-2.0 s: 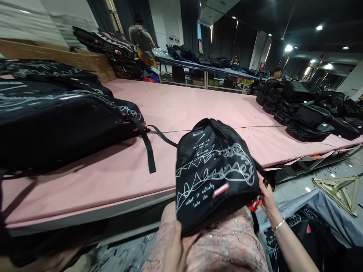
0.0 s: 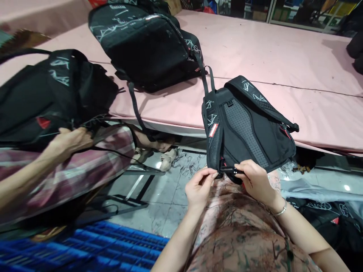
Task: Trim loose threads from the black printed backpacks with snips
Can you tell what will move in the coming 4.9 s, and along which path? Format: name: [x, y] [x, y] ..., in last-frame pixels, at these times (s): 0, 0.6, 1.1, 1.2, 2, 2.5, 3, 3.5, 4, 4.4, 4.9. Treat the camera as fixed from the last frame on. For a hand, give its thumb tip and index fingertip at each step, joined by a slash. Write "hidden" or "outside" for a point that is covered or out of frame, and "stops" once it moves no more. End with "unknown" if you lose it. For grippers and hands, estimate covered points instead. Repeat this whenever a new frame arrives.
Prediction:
thread snips with red ribbon: [231, 170] [226, 173] [227, 170] [225, 167] [225, 164] [230, 166] [230, 168] [227, 160] [223, 161] [219, 161] [221, 157]
left hand: [215, 173]/[215, 173] [213, 174]/[215, 175] [213, 175]/[210, 178] [213, 175]/[210, 178] [214, 175]/[211, 179] [201, 168]/[206, 179] [206, 165]/[208, 165] [197, 167]/[194, 160] [200, 155]/[203, 153] [202, 157]/[204, 154] [204, 157]/[206, 154]
right hand: [239, 173]/[233, 168] [235, 177]/[228, 170] [234, 173]/[230, 170] [233, 171]/[228, 170] [232, 167]/[228, 167] [238, 166]/[236, 165] [236, 169]/[233, 167] [225, 163]/[225, 159] [227, 165]/[223, 161] [224, 163]/[220, 159] [226, 158]/[222, 158]

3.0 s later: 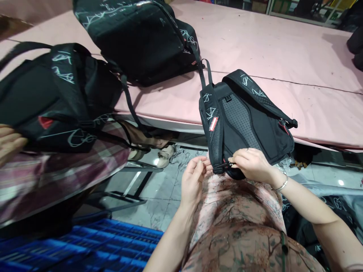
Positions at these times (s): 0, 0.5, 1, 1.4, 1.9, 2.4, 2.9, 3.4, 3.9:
thread snips with red ribbon: [228, 164] [224, 156] [221, 157] [217, 157] [219, 152] [217, 158] stops
left hand: [203, 161]/[206, 161] [194, 163]/[191, 156] [197, 151]/[200, 149] [199, 153]/[201, 150] [201, 153]/[203, 150] [202, 153]/[205, 150] stops
right hand: [233, 164]/[230, 163] [223, 159]/[222, 155] [224, 161]/[220, 157] [222, 159]/[218, 155] [224, 154]/[220, 154] [221, 158]/[219, 158] stops

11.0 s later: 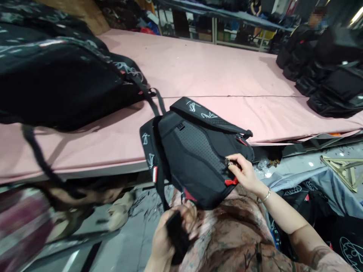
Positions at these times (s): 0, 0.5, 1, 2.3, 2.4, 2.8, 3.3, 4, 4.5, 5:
black backpack with white print: [196, 155] [193, 154] [209, 152] stops
thread snips with red ribbon: [229, 162] [254, 135] [238, 169] [230, 176] [231, 176] [230, 173] [233, 169] [229, 154] [233, 164] [230, 165]
left hand: [183, 209]/[195, 216] [214, 195]/[219, 176] [203, 185]/[201, 167] [222, 180]/[216, 175] [223, 181]/[214, 175] [215, 177]/[213, 179] [212, 173]/[211, 178] [222, 177]/[217, 169] [221, 175]/[221, 167] [222, 176]/[222, 169]
right hand: [229, 164]/[225, 159] [247, 141]/[250, 137] [223, 182]/[223, 170] [237, 178]/[237, 176] [237, 178]/[238, 177] [236, 177]/[236, 174] [237, 170]/[234, 171] [224, 156]/[225, 153] [238, 166]/[235, 162] [236, 166]/[234, 166]

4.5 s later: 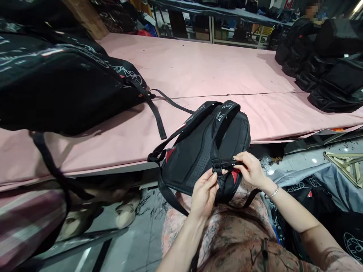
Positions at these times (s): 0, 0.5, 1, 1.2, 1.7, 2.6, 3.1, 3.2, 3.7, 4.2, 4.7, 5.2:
black backpack with white print: [206, 150] [207, 150] [208, 150] [207, 150] [209, 158] [210, 161] [156, 208] [200, 169] [202, 153] [204, 150] [205, 151] [209, 148]
thread snips with red ribbon: [231, 162] [229, 164] [228, 164] [232, 163] [226, 175] [237, 170] [233, 179] [232, 181] [199, 190] [200, 191] [213, 176] [212, 168]
right hand: [237, 165]/[233, 161] [235, 165]/[233, 165] [233, 164]/[230, 166] [230, 168]/[228, 162] [223, 176]/[220, 178] [229, 175]/[236, 168] unknown

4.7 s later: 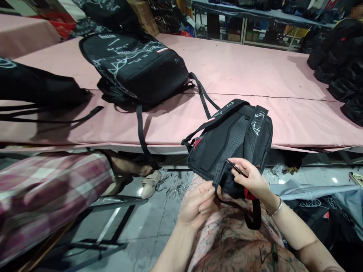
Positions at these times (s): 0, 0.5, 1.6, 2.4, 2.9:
thread snips with red ribbon: [236, 168] [235, 161] [233, 177] [273, 177] [264, 185]
left hand: [217, 189]/[221, 197] [224, 187]/[223, 184] [226, 186]/[227, 179] [248, 176]/[246, 176] [251, 171]/[242, 162]
right hand: [231, 174]/[229, 170] [231, 169]/[231, 163] [238, 180]/[234, 174] [264, 177]/[260, 173] [255, 181]/[249, 177]

